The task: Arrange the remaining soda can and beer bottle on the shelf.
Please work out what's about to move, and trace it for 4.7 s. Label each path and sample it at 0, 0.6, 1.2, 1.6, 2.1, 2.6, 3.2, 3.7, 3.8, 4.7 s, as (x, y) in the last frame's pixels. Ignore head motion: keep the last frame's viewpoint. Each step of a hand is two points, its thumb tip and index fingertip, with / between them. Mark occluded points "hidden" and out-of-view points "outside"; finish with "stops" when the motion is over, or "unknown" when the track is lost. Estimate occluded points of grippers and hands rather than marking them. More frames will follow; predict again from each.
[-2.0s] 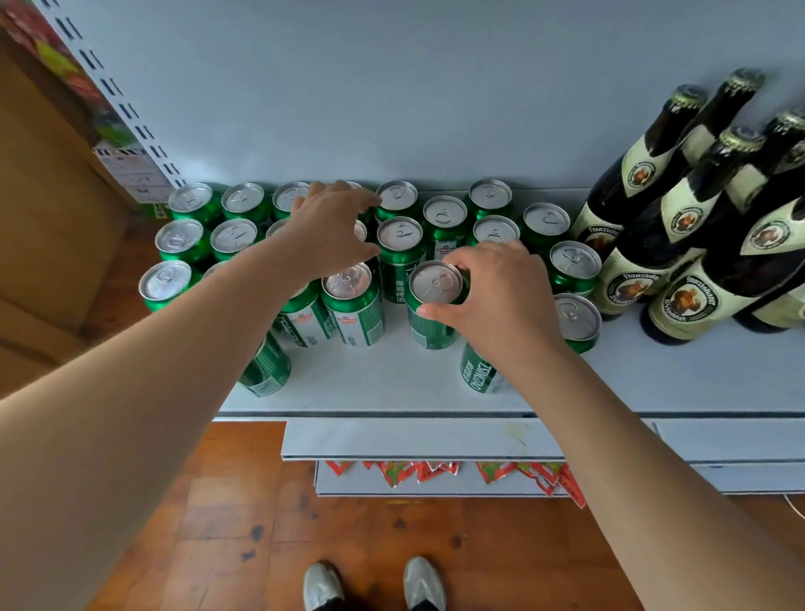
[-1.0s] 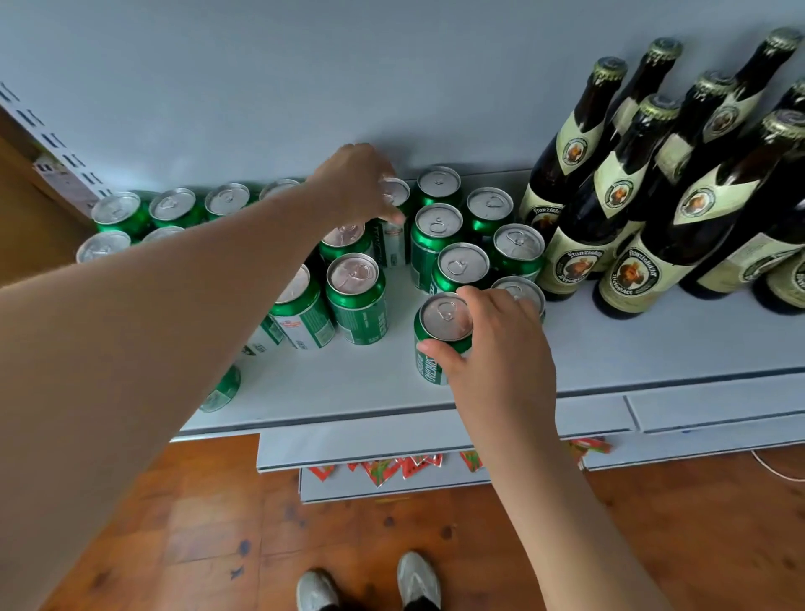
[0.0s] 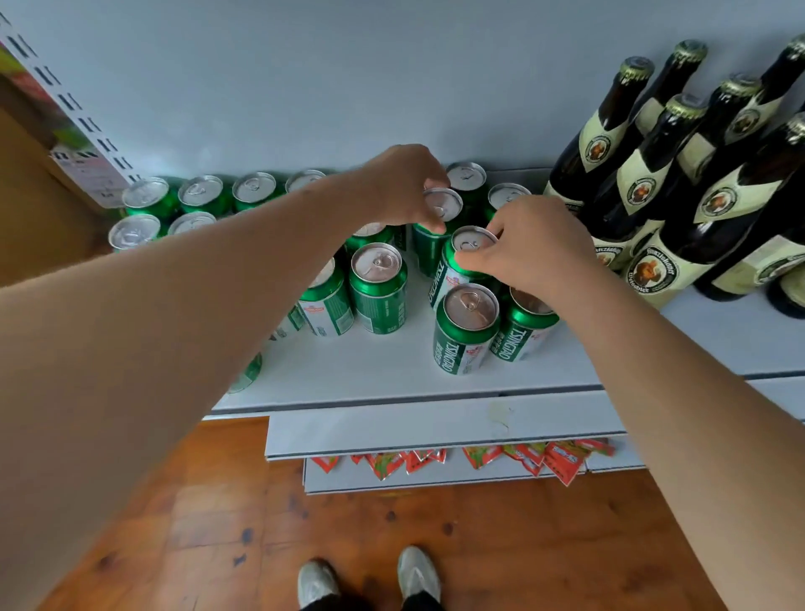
green Tsingtao can: (463, 262) (436, 268) stops
green Tsingtao can: (506, 202) (506, 202) (506, 202) (506, 202) (506, 202) (477, 232) (474, 225) stops
green Tsingtao can: (535, 240) (535, 240) (518, 249) (509, 261) (512, 251) (512, 251) (512, 251) (512, 251) (512, 251) (525, 275)
green Tsingtao can: (464, 329) (464, 329) (464, 329) (464, 329) (464, 329) (466, 331) (456, 336) (469, 334) (470, 333) (475, 341)
green Tsingtao can: (523, 322) (523, 322) (523, 322) (523, 322) (523, 322) (523, 322) (523, 322) (517, 334) (520, 327) (623, 306)
left hand: (448, 224)/(444, 186) (454, 198)/(459, 170) (468, 201)/(466, 160) (465, 198)/(463, 158) (520, 317)/(490, 262) (489, 341)/(473, 284) (482, 339)/(456, 285) (492, 336)/(466, 286) (490, 337)/(462, 287) (538, 260)/(515, 245)
right hand: (463, 254)/(507, 251) (505, 214)/(517, 208) (495, 221)/(546, 194) (500, 219)/(531, 202) (488, 232)/(537, 176) (456, 237)/(493, 215) (484, 248)/(535, 221) (498, 280)/(535, 298) (506, 310)/(535, 292) (603, 314)/(622, 270)

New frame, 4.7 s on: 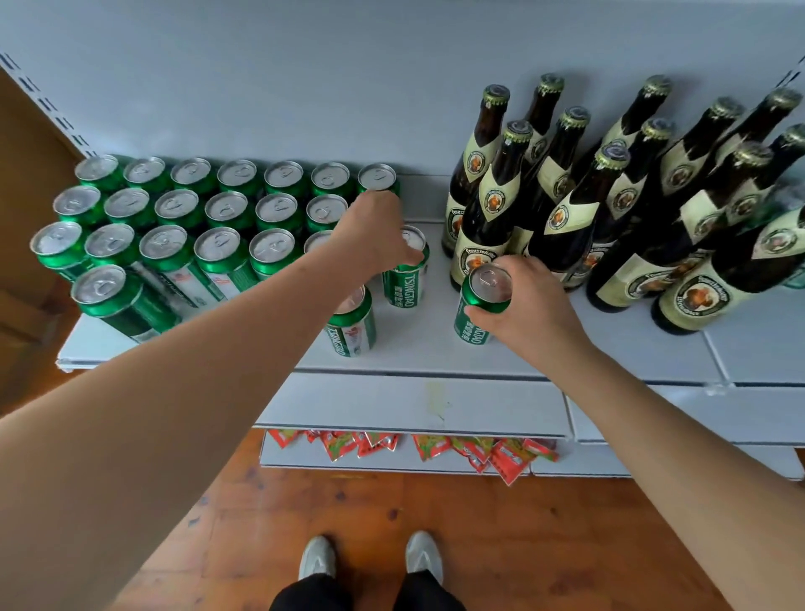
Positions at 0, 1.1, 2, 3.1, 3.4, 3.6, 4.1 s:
green Tsingtao can: (405, 268) (361, 261) stops
green Tsingtao can: (350, 321) (354, 313) (431, 257) (425, 244) (425, 220) stops
green Tsingtao can: (482, 304) (420, 211) (409, 186) stops
green Tsingtao can: (125, 304) (125, 304) (125, 304) (125, 304) (125, 304) (118, 308) (256, 340)
left hand: (418, 256)/(387, 240) (373, 311)/(344, 259) (385, 213)/(376, 190) (300, 263)/(292, 220) (124, 319)/(49, 308) (170, 331)/(128, 308) (249, 390)/(245, 333)
right hand: (465, 309)/(490, 272) (419, 213)/(429, 180) (422, 283)/(449, 230) (421, 195)/(406, 167) (61, 267)/(88, 222) (54, 323)/(89, 274) (214, 340)/(267, 284)

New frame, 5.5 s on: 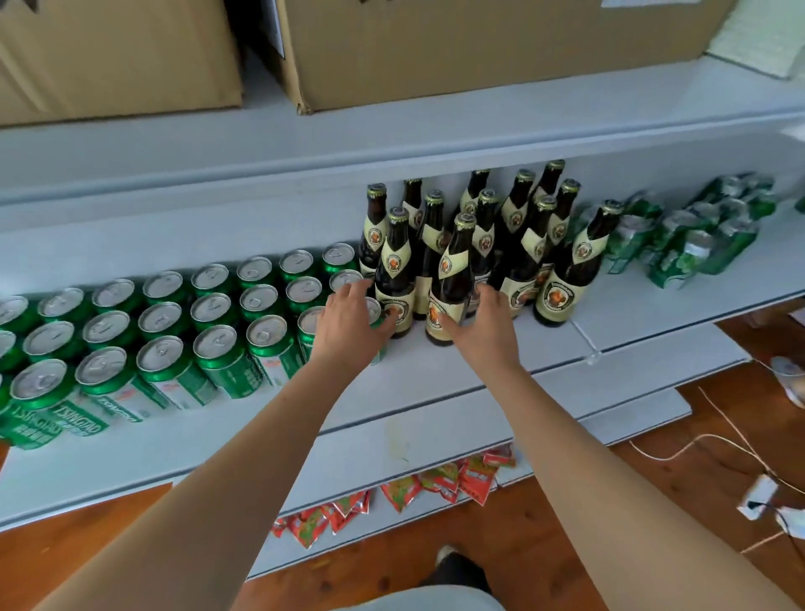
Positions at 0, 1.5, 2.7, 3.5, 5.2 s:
green Tsingtao can: (367, 325) (378, 342) (378, 342) (378, 342) hidden
brown beer bottle with cream label: (450, 287) (410, 288) (451, 284) stops
brown beer bottle with cream label: (522, 262) (522, 262) (519, 259) (450, 291) (465, 290)
brown beer bottle with cream label: (470, 204) (470, 204) (470, 204) (470, 204) (451, 208)
left hand: (394, 313)/(368, 283) (422, 314)/(379, 254) (553, 232)/(532, 229) (465, 240)/(458, 211) (467, 176)/(445, 156)
right hand: (439, 314)/(472, 290) (403, 329)/(408, 285) (508, 288)/(543, 263) (439, 331)/(459, 301) (491, 216)/(477, 243)

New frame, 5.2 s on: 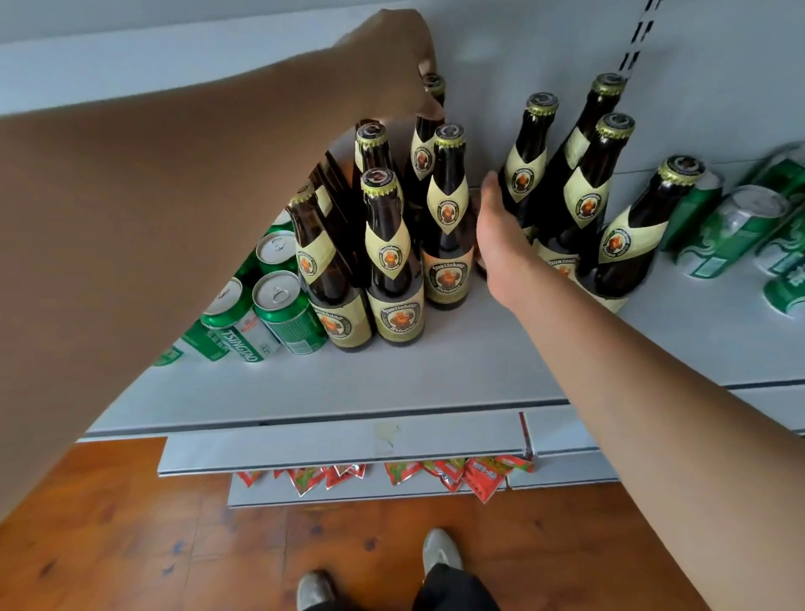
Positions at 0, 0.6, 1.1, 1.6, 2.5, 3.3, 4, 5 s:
brown beer bottle with cream label: (425, 157) hidden hidden (431, 116) stops
brown beer bottle with cream label: (447, 224) (443, 228) (443, 174) stops
brown beer bottle with cream label: (523, 176) (523, 176) (523, 176) (525, 201) (458, 264) (454, 269) stops
brown beer bottle with cream label: (626, 246) (626, 246) (626, 246) (626, 246) (626, 246) (605, 258) (556, 265) (556, 265)
brown beer bottle with cream label: (579, 145) (579, 145) (579, 145) (579, 145) (579, 145) (579, 145) (597, 127) (481, 159)
brown beer bottle with cream label: (579, 212) (579, 212) (579, 212) (579, 212) (579, 212) (568, 222) (553, 186) (553, 186)
right hand: (485, 175)/(476, 212) (436, 278)/(448, 265) (533, 309)/(541, 303) (599, 316)/(609, 297) (447, 321)/(467, 306) (554, 314)/(596, 283) (612, 209)/(596, 209) (599, 170)/(565, 201)

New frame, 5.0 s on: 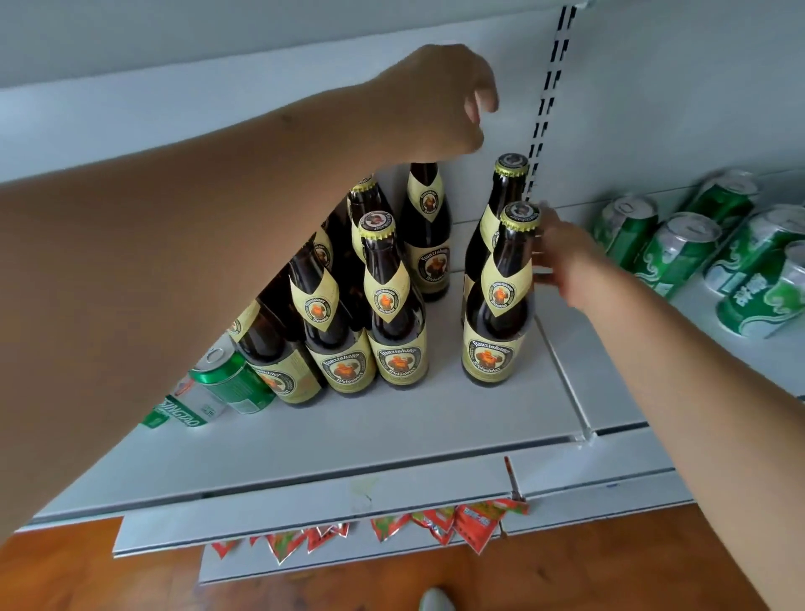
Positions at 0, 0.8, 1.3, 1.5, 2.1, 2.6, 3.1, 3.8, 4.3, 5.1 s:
brown beer bottle with cream label: (499, 305) (499, 305) (482, 299) (460, 298) (450, 307) stops
brown beer bottle with cream label: (493, 227) (440, 252) (431, 252) stops
green Sprite can: (767, 292) (767, 292) (767, 292) (767, 292) (767, 292) (789, 290) (620, 299) (559, 241) (561, 218) (561, 218)
green Sprite can: (674, 254) (674, 254) (674, 254) (674, 254) (674, 254) (674, 254) (674, 254) (674, 254) (675, 262) (588, 274)
left hand: (468, 133)/(490, 104) (457, 178)/(455, 154) (539, 230)/(516, 207) (500, 232)/(482, 200) (683, 341)/(689, 295) (747, 361)/(716, 322) (642, 331)/(588, 310) (579, 295)/(540, 256) (643, 322)/(624, 274) (586, 305)/(552, 285)
right hand: (535, 206)/(507, 238) (509, 243)/(475, 279) (465, 356)/(489, 322) (446, 349)/(465, 319) (789, 380)/outside (770, 272)/outside (616, 289)/(642, 265) (559, 240)/(588, 188) (651, 267)/(703, 221) (566, 290)/(588, 235)

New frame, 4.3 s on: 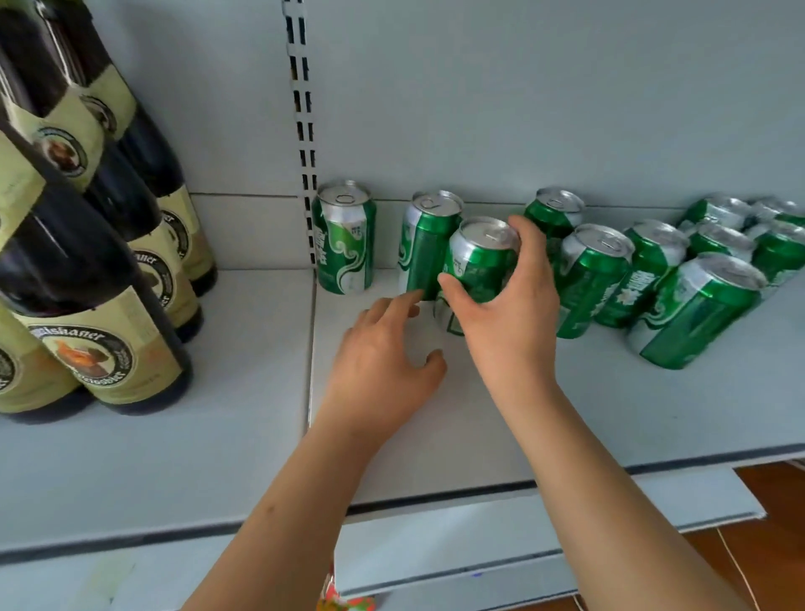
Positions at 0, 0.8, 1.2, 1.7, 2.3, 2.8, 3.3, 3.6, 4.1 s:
green Sprite can: (475, 273) (353, 270) (355, 266) (372, 251) stops
green Sprite can: (429, 242) (429, 242) (429, 243) (436, 290) (362, 323) (384, 330) stops
green Sprite can: (587, 280) (587, 280) (587, 280) (587, 280) (587, 280) (577, 282) (475, 258) (412, 238) (446, 210)
green Sprite can: (551, 218) (551, 218) (551, 218) (551, 218) (551, 218) (551, 218) (551, 218) (551, 218) (540, 248)
left hand: (437, 350)/(422, 285) (367, 319)/(328, 288) (382, 322)/(341, 287) (355, 360)/(308, 288) (381, 363)/(323, 312) (550, 345)/(508, 288) (414, 227)/(420, 197) (361, 234)/(352, 216) (422, 244)/(424, 199)
right hand: (445, 275)/(505, 224) (324, 289)/(369, 223) (408, 230)/(439, 182) (414, 303)/(443, 242) (362, 340)/(386, 264) (565, 257)/(610, 229) (443, 239)/(463, 216) (395, 226)/(403, 186) (524, 215)/(556, 196)

